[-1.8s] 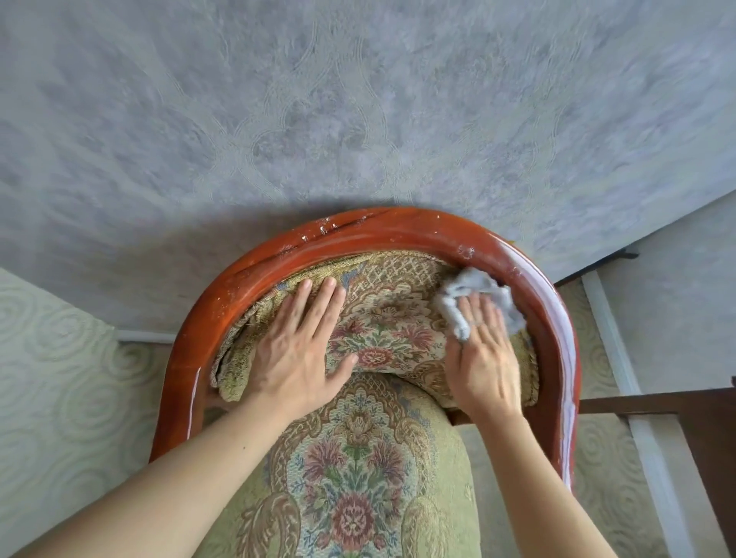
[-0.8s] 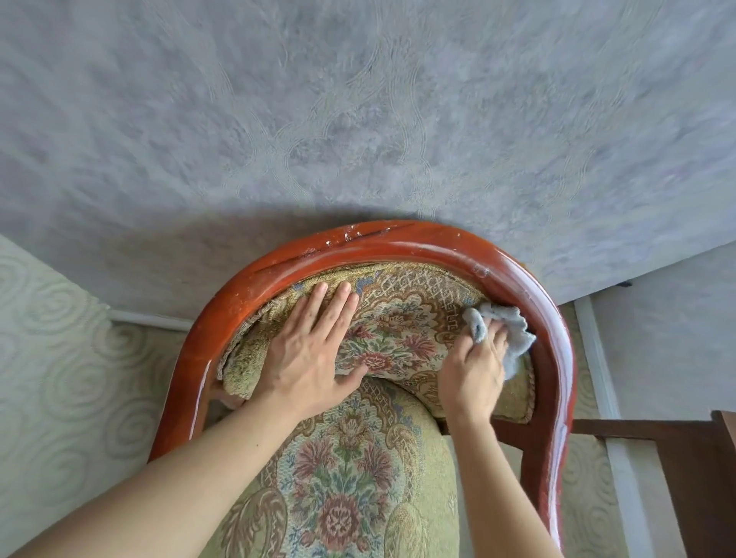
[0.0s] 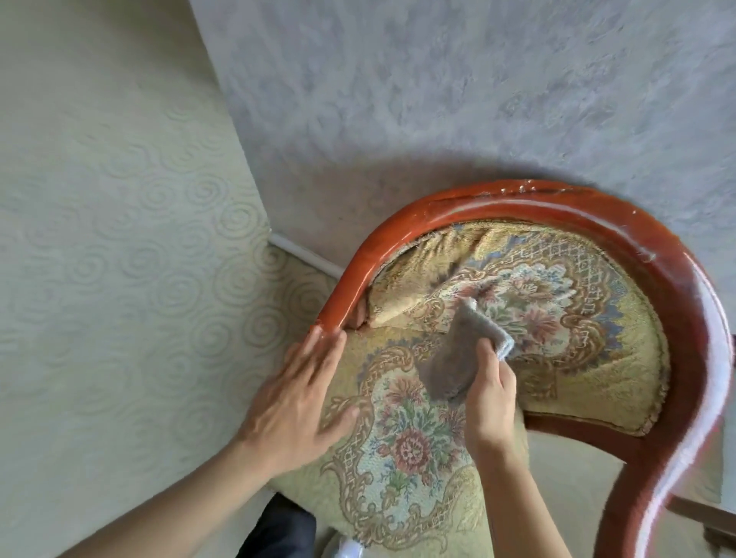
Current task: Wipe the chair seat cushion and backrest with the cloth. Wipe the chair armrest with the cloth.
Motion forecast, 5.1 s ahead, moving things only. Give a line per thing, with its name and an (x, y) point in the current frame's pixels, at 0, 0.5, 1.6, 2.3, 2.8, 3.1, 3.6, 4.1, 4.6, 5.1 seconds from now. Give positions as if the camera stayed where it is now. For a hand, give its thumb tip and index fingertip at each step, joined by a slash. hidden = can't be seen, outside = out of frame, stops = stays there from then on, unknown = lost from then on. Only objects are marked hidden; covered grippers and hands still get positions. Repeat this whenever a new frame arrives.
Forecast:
small gray cleaning cloth: (463, 352) (418, 448) (250, 419) (326, 305) (312, 331) (282, 379) (355, 264) (326, 312) (319, 320) (426, 202)
left hand: (360, 401)/(335, 331) (285, 465)/(219, 403) (282, 444)/(243, 413) (272, 436)/(235, 422) (272, 435)/(236, 419) (272, 438)/(239, 418) (272, 438)/(241, 416) (270, 436)/(249, 428) (316, 379)/(269, 342) (389, 269)/(354, 243)
right hand: (483, 341)/(454, 353) (437, 430)/(428, 432) (253, 449)/(246, 413) (318, 334)/(326, 307) (304, 361)/(311, 319) (279, 398)/(270, 371) (341, 278)/(337, 255) (315, 328)/(311, 307) (309, 341)/(310, 306) (408, 221)/(421, 183)

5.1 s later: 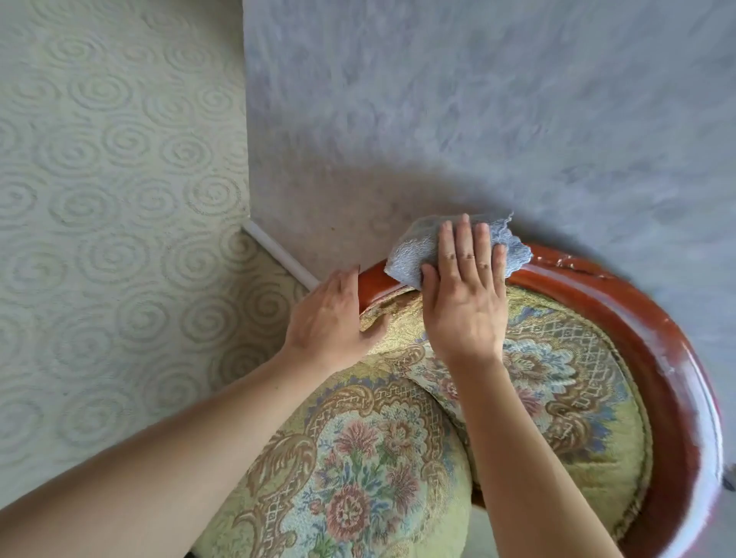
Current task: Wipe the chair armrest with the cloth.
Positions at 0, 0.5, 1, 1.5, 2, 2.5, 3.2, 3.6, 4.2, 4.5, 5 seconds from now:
small gray cleaning cloth: (455, 247) (474, 246) (574, 271) (669, 337) (548, 264) (632, 323) (616, 289) (657, 323) outside (725, 452) outside
left hand: (392, 310)/(358, 267) (434, 279)/(395, 257) (435, 282)/(397, 255) (434, 281)/(394, 258) (426, 289)/(396, 256) (546, 317)/(540, 252) (583, 289)/(609, 274) (626, 305)/(666, 292) (660, 391)/(692, 344) (642, 403)/(696, 346) (650, 423)/(719, 381)
right hand: (431, 262)/(455, 224) (453, 249)/(466, 221) (559, 290)/(586, 253) (650, 349)/(691, 335) (523, 271)/(552, 241) (643, 358)/(678, 337) (608, 329)/(643, 298) (586, 338)/(680, 309) outside (676, 418)/outside (657, 542)/outside

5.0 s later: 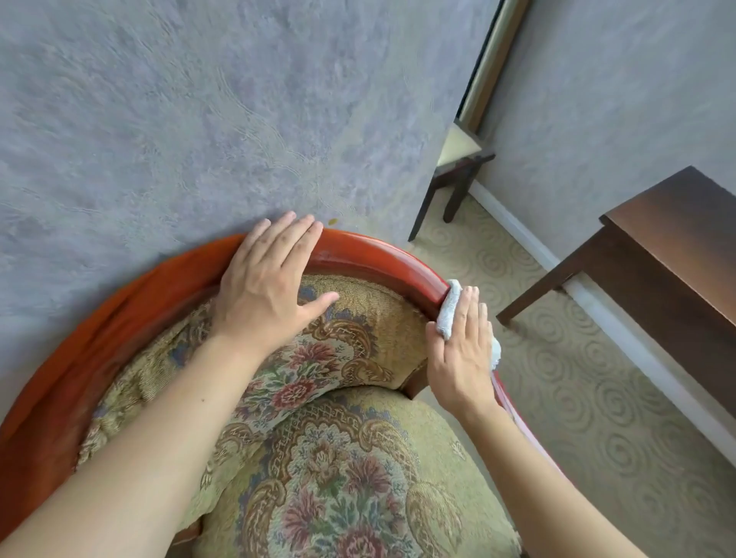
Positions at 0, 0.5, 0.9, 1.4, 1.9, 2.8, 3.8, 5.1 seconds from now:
small gray cleaning cloth: (465, 326) (368, 260) (402, 273) (428, 285) (476, 354) (520, 418) outside (558, 490)
left hand: (333, 291)/(310, 219) (304, 294)/(294, 211) (304, 288)/(307, 220) (305, 290)/(305, 220) (343, 305)/(336, 224) (501, 402)/(474, 363) (499, 424)/(474, 364) (481, 415)/(466, 358)
right hand: (436, 324)/(466, 288) (355, 304)/(346, 246) (360, 311)/(372, 255) (400, 319)/(409, 269) (455, 380)/(472, 329) (490, 427)/(515, 383) outside/(625, 540) (501, 496)/(540, 442)

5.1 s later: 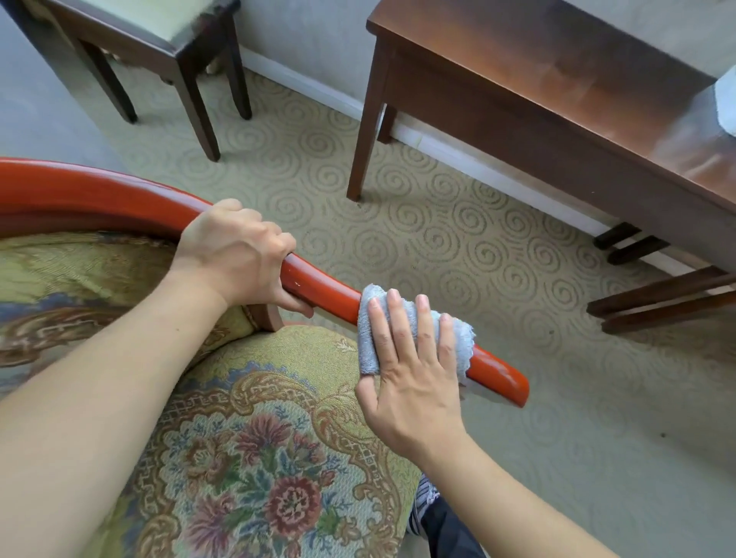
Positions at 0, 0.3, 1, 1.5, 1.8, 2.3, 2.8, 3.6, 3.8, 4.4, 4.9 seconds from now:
small gray cleaning cloth: (412, 337) (361, 306) (322, 285) (225, 226) (319, 286) (212, 225) (456, 346) (455, 348) (500, 365) (455, 345) (588, 374)
left hand: (310, 313)/(263, 262) (313, 315)/(268, 266) (186, 237)/(118, 184) (186, 241)/(104, 199) (188, 245)/(104, 198) (180, 238)/(103, 200) (186, 235)/(106, 188) (392, 349)/(372, 302) (389, 349)/(371, 305) (391, 345)/(378, 299) (484, 359)/(449, 332)
right hand: (366, 378)/(379, 302) (333, 342)/(337, 276) (289, 320)/(291, 253) (232, 258)/(211, 185) (320, 325)/(308, 260) (215, 261)/(197, 184) (459, 383)/(452, 319) (451, 394)/(437, 332) (496, 398)/(489, 335) (455, 386)/(447, 326) (637, 372)/(620, 391)

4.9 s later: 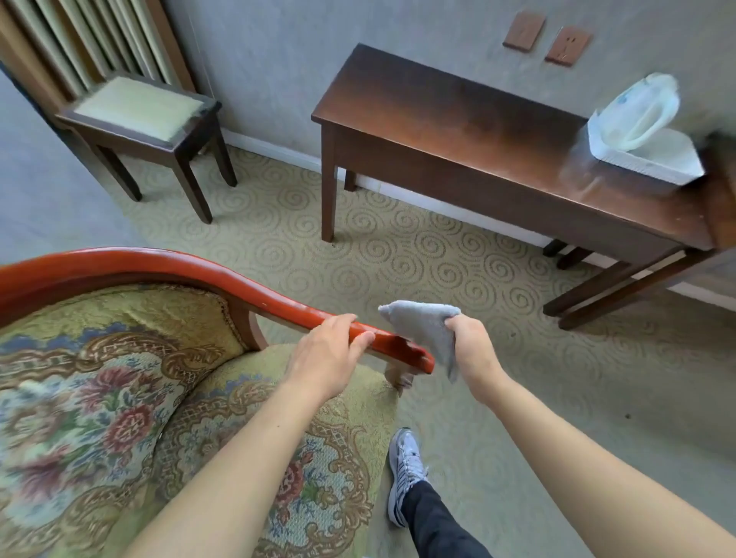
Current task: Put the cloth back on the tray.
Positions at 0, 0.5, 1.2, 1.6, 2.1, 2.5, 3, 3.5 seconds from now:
small gray cleaning cloth: (425, 329) (686, 274) outside outside outside outside (679, 138) (658, 147)
left hand: (370, 330)/(357, 320) (668, 236)/(658, 223) outside outside outside (734, 114)/(726, 101) (668, 149)/(676, 122) (652, 157)/(649, 142)
right hand: (449, 324)/(444, 336) (727, 235)/(676, 234) outside outside outside outside (694, 156)/(692, 135) (667, 161)/(670, 145)

